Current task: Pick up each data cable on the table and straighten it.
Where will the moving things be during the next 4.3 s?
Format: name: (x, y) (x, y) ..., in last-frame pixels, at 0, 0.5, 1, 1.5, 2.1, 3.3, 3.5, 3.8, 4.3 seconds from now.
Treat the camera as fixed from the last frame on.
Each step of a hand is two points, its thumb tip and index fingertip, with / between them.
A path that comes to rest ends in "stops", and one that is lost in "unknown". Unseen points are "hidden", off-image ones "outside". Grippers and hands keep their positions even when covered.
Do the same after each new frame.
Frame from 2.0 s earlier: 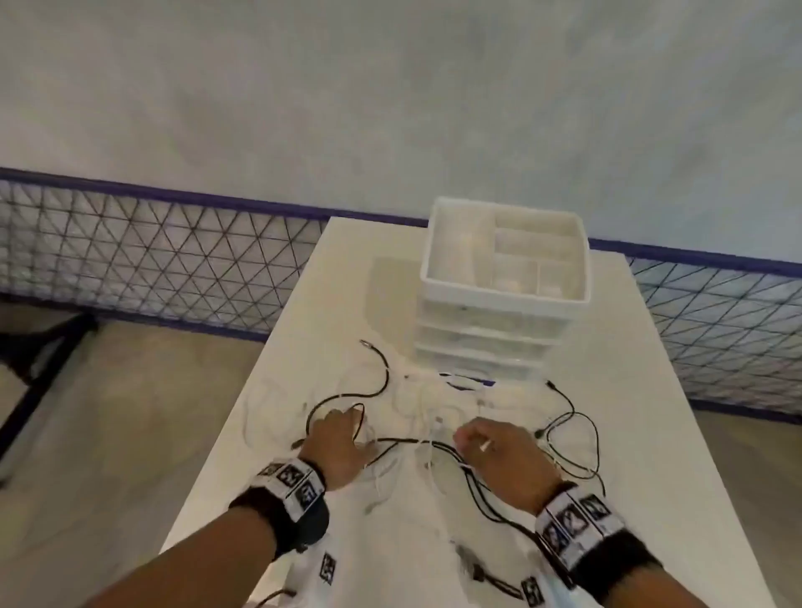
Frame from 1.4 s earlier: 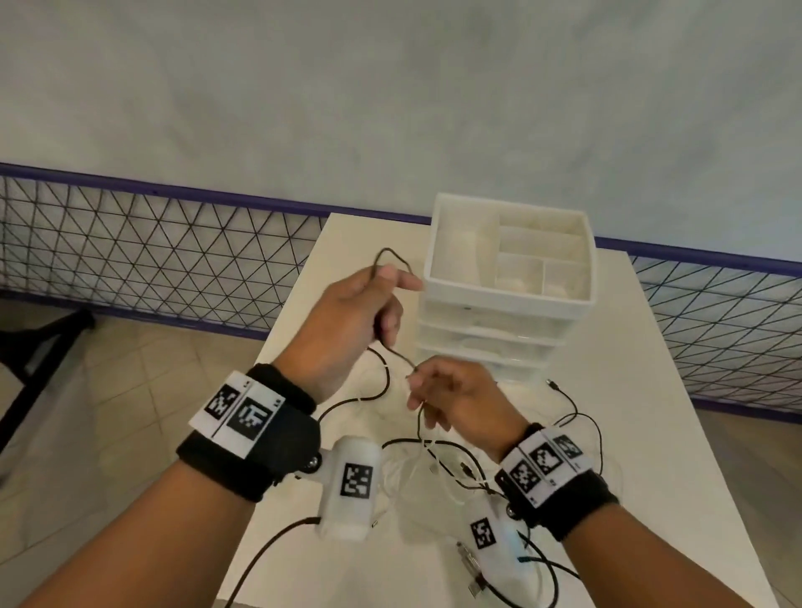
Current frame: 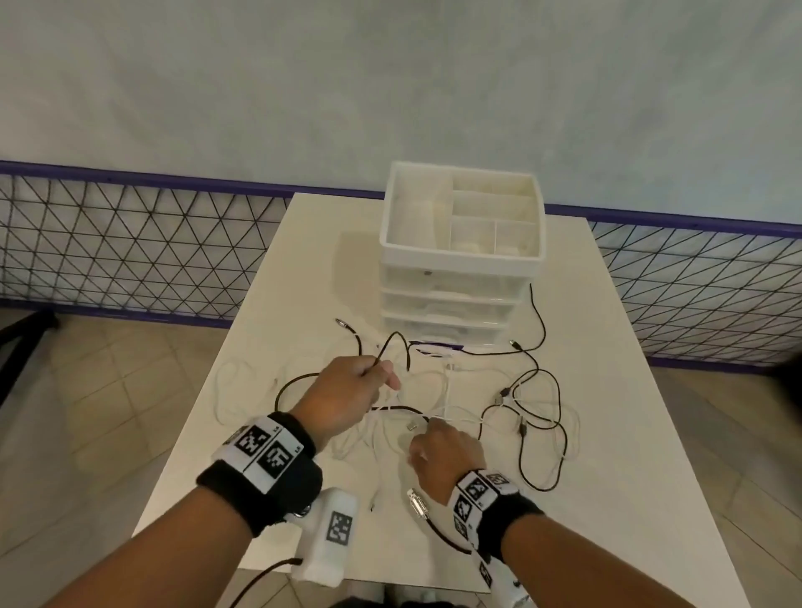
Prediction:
bunch of black and white data cables: (420, 376) (424, 283) (433, 317) (437, 300) (418, 251) (431, 299) (423, 275) (415, 246) (404, 280)
left hand: (385, 363)/(396, 389) (373, 277)/(383, 300) (446, 319)/(432, 303) (431, 241)/(454, 267) (372, 153)/(396, 188) (417, 263)/(424, 308) (394, 228)/(403, 267) (300, 169)/(298, 209) (436, 202)/(422, 227)
right hand: (407, 457)/(407, 452) (470, 280)/(478, 296) (467, 237)/(456, 269) (444, 321)/(437, 328) (447, 292)/(435, 312) (421, 309)/(415, 306) (456, 294)/(475, 295) (494, 329)/(489, 348) (430, 260)/(420, 279)

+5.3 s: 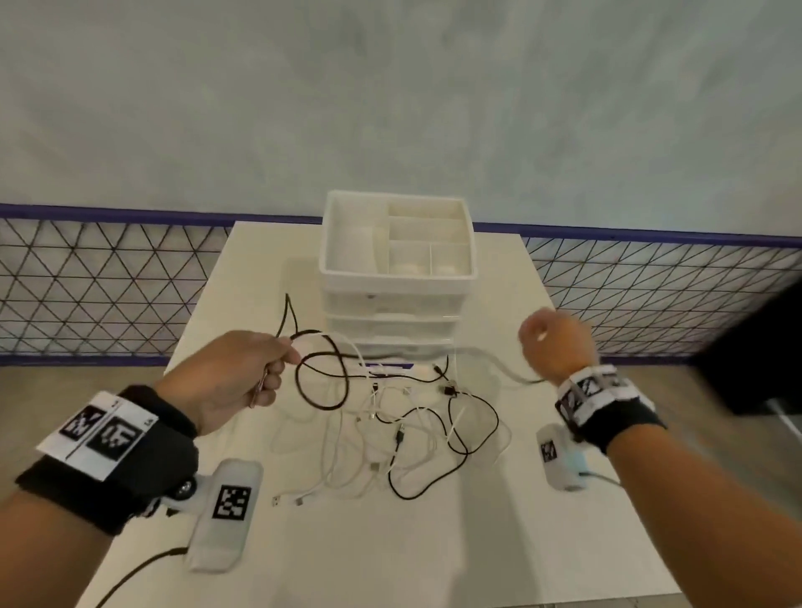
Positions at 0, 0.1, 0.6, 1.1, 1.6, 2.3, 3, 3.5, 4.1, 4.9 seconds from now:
bunch of black and white data cables: (351, 370) (360, 375) (353, 353) (385, 318) (340, 365) (349, 372) (368, 366) (337, 368) (350, 370) (365, 374)
left hand: (288, 340)/(297, 361) (279, 344)/(289, 360) (291, 302)/(299, 317) (377, 291)/(394, 313) (268, 300)/(274, 321) (284, 290)/(292, 309) (337, 307)/(341, 328) (279, 253)/(284, 272) (290, 306)/(295, 326) (312, 344)/(320, 361)
right hand: (523, 332)/(521, 335) (492, 407)/(497, 416) (486, 401)/(489, 410) (415, 271)/(407, 270) (513, 337)/(524, 341) (495, 368)/(489, 375) (451, 309)/(462, 314) (452, 346)/(459, 333) (469, 229)/(455, 260) (484, 437)/(475, 430)

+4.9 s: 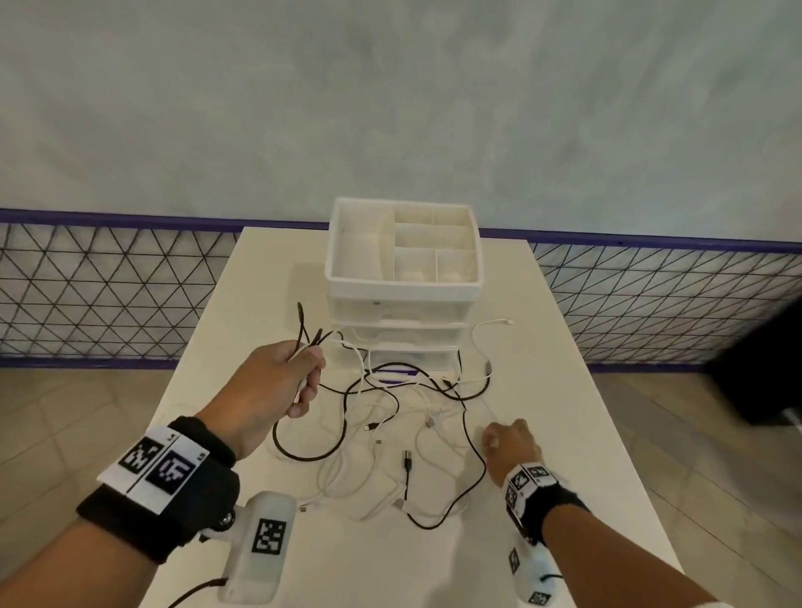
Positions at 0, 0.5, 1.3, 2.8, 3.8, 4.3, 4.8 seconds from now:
bunch of black and white data cables: (370, 382) (375, 372) (375, 372) (351, 383) (393, 376) (398, 375) (378, 387)
left hand: (317, 351)/(325, 369) (309, 285)/(307, 317) (343, 295)/(342, 323) (293, 322)/(288, 349) (385, 365)/(382, 394) (395, 370)/(391, 392) (335, 369)/(335, 387)
right hand: (490, 446)/(481, 439) (498, 297)/(495, 300) (440, 271)/(443, 258) (568, 214)/(548, 215) (487, 287)/(483, 286) (492, 302)/(484, 295) (506, 325)/(502, 339)

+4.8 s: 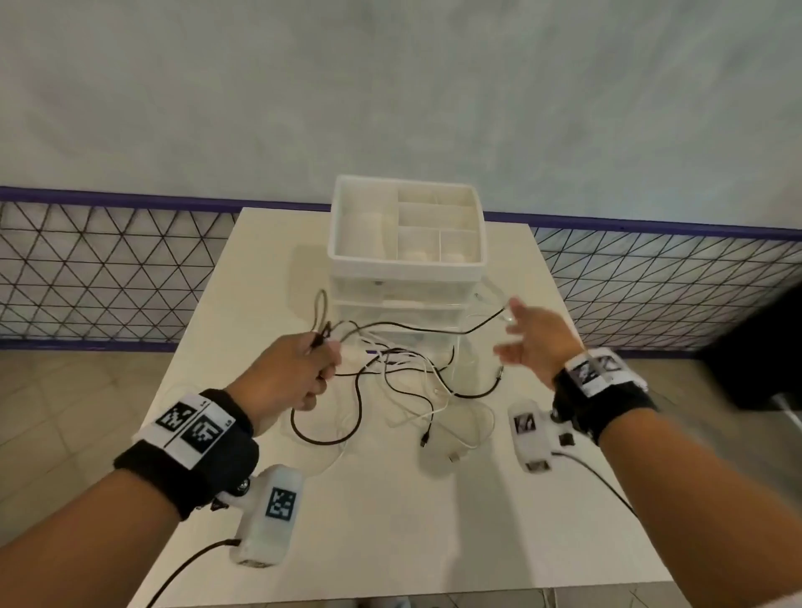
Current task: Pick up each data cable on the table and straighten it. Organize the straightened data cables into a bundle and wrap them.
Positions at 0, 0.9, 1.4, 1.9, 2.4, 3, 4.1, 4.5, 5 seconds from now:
bunch of black and white data cables: (382, 364) (365, 358) (369, 352) (363, 309) (366, 351) (363, 356) (349, 380) (345, 345) (384, 350)
left hand: (339, 346)/(339, 363) (316, 302)/(309, 320) (357, 294)/(366, 311) (309, 249)/(317, 257) (324, 300)/(327, 311) (345, 305)/(340, 319) (281, 350)/(277, 366) (324, 345)/(319, 365) (344, 307)/(340, 326)
right hand: (509, 305)/(504, 319) (483, 442)/(465, 433) (405, 343)/(400, 349) (464, 340)/(479, 341) (550, 268)/(550, 269) (456, 372)/(456, 301) (354, 464)/(330, 445) (348, 371)/(350, 379) (431, 355)/(447, 348)

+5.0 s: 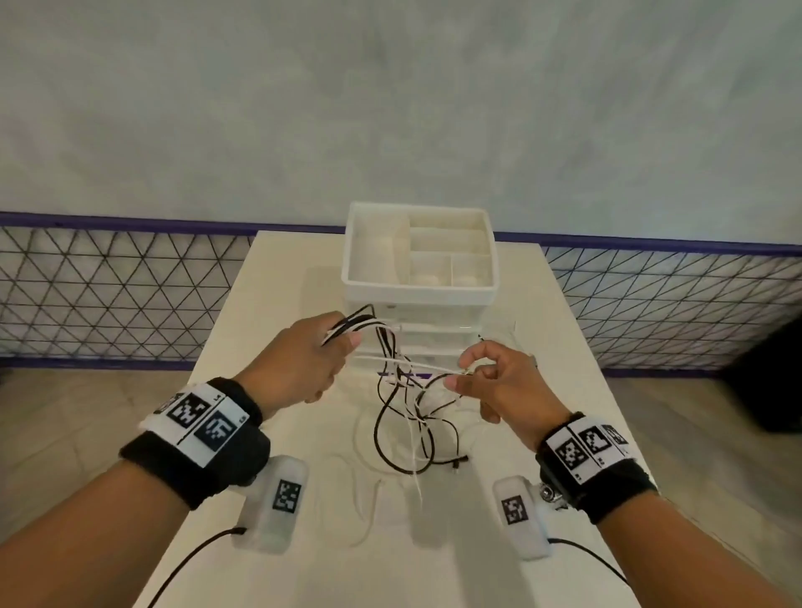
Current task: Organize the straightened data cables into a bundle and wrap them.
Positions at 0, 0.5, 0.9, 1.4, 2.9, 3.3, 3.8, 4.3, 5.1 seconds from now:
bunch of black and white data cables: (399, 376) (396, 367) (399, 365) (394, 393) (390, 412) (405, 378) (410, 382) (399, 381) (378, 361)
left hand: (359, 334)/(354, 353) (354, 318)/(351, 334) (404, 354)/(398, 366) (304, 439)/(308, 430) (409, 417)/(388, 361) (387, 357)/(350, 395) (346, 338)/(316, 381) (331, 324)/(313, 369) (374, 322)/(346, 368)
right hand: (445, 381)/(461, 374) (578, 309)/(574, 303) (386, 392)/(400, 306) (458, 359)/(478, 373) (389, 413)/(392, 428) (430, 396)/(442, 385) (502, 410)/(508, 412) (520, 409)/(528, 404) (356, 394)/(375, 316)

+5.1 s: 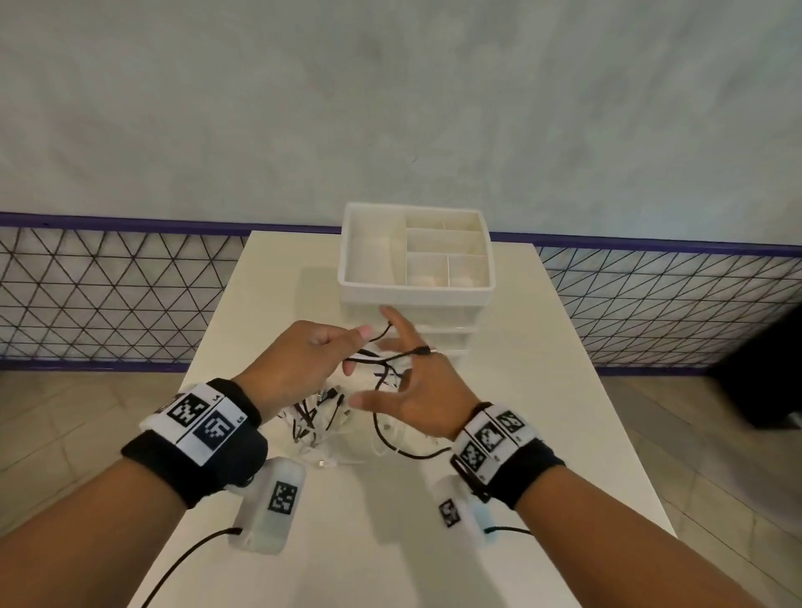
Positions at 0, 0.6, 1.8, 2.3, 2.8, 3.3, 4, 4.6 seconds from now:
bunch of black and white data cables: (376, 364) (406, 356) (446, 390) (453, 356) (494, 364) (436, 397) (427, 403) (428, 416)
left hand: (372, 324)/(344, 371) (348, 343)/(325, 389) (401, 425)/(385, 435) (382, 360)/(357, 386) (455, 386)/(448, 407) (389, 355)/(430, 396) (386, 323)/(420, 392) (413, 348)/(423, 396)
right hand: (354, 397)/(372, 318) (520, 339)/(525, 335) (511, 353)/(505, 346) (553, 309)/(543, 302) (433, 424)/(410, 390) (426, 421)/(418, 403) (408, 403)/(390, 384) (406, 412)/(391, 398)

